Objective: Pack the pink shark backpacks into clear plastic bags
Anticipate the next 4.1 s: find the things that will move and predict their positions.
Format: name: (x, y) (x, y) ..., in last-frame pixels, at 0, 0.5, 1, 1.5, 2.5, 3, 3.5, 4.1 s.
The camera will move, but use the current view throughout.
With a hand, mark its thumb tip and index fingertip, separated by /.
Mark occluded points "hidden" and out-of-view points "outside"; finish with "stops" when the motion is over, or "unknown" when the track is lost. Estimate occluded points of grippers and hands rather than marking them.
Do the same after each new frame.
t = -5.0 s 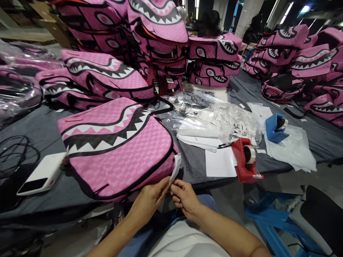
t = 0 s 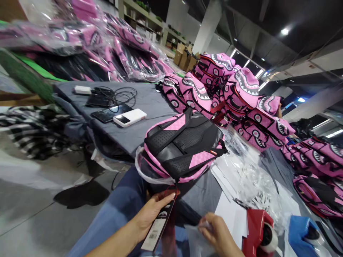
small translucent plastic sleeve: (198, 239) (177, 209) (172, 199) (176, 198) (167, 201) (167, 198) stops
left hand: (177, 195)/(177, 195) (179, 204)/(179, 206) (169, 191)/(169, 188) (173, 188)/(172, 189) (171, 186)/(169, 185) (176, 185)/(173, 183) unknown
right hand: (198, 226)/(198, 228) (183, 180)/(190, 192) (178, 189)/(176, 186) (185, 187)/(187, 189) (173, 186)/(172, 186) (176, 193)/(173, 192) (180, 183)/(177, 187) (179, 183)/(177, 189)

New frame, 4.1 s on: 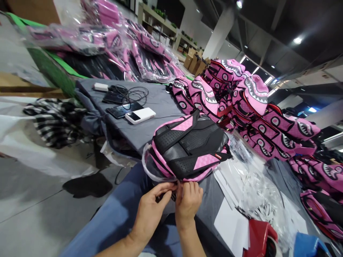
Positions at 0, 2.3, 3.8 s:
small translucent plastic sleeve: (173, 198) (183, 206) (178, 196)
left hand: (175, 189)/(174, 184) (187, 195)/(179, 190) (183, 185)/(180, 184)
right hand: (182, 183)/(180, 190) (216, 232)/(208, 242) (182, 190)/(179, 187)

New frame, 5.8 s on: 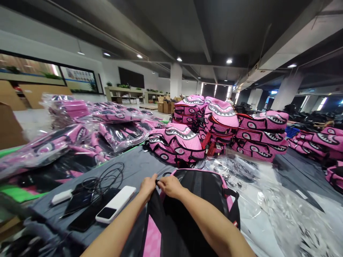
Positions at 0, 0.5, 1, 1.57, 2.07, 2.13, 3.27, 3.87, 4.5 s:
pink shark backpack: (190, 218) (190, 218) (191, 224) (198, 217) (192, 208) (193, 207) (192, 219) (188, 213) (186, 224)
left hand: (158, 174)/(157, 180) (150, 171)/(150, 180) (176, 160)/(172, 162) (204, 179)/(204, 173) (224, 195)/(227, 196) (225, 196)/(227, 197) unknown
right hand: (159, 187)/(159, 190) (164, 185)/(162, 184) (175, 198)/(172, 196) (233, 183)/(238, 192) (220, 199)/(221, 199) (225, 196)/(227, 195) (203, 184)/(208, 173) (200, 187)/(202, 177) (199, 190)/(200, 181)

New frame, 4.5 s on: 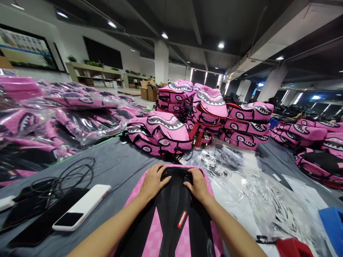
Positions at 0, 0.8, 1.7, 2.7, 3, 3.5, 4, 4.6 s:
pink shark backpack: (170, 218) (168, 235) (159, 213) (157, 225) (157, 224) (158, 219) (170, 220) (169, 203)
left hand: (168, 174)/(166, 166) (173, 176)/(168, 177) (177, 192)/(174, 178) (170, 256)/outside (166, 225)/(173, 217) (161, 221)/(163, 200) (172, 238)/(168, 212) (178, 208)/(177, 190)
right hand: (186, 182)/(187, 173) (182, 182)/(186, 174) (185, 173)/(183, 166) (166, 206)/(161, 201) (157, 255)/(152, 250) outside (183, 193)/(182, 181) (197, 170)/(198, 172)

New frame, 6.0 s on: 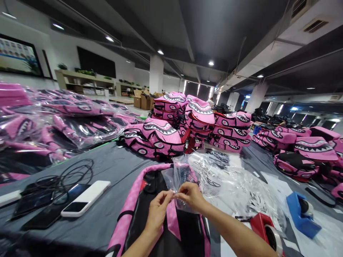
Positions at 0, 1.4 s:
left hand: (173, 192)/(173, 197) (174, 190)/(176, 177)
right hand: (172, 196)/(180, 196) (189, 171)/(191, 172)

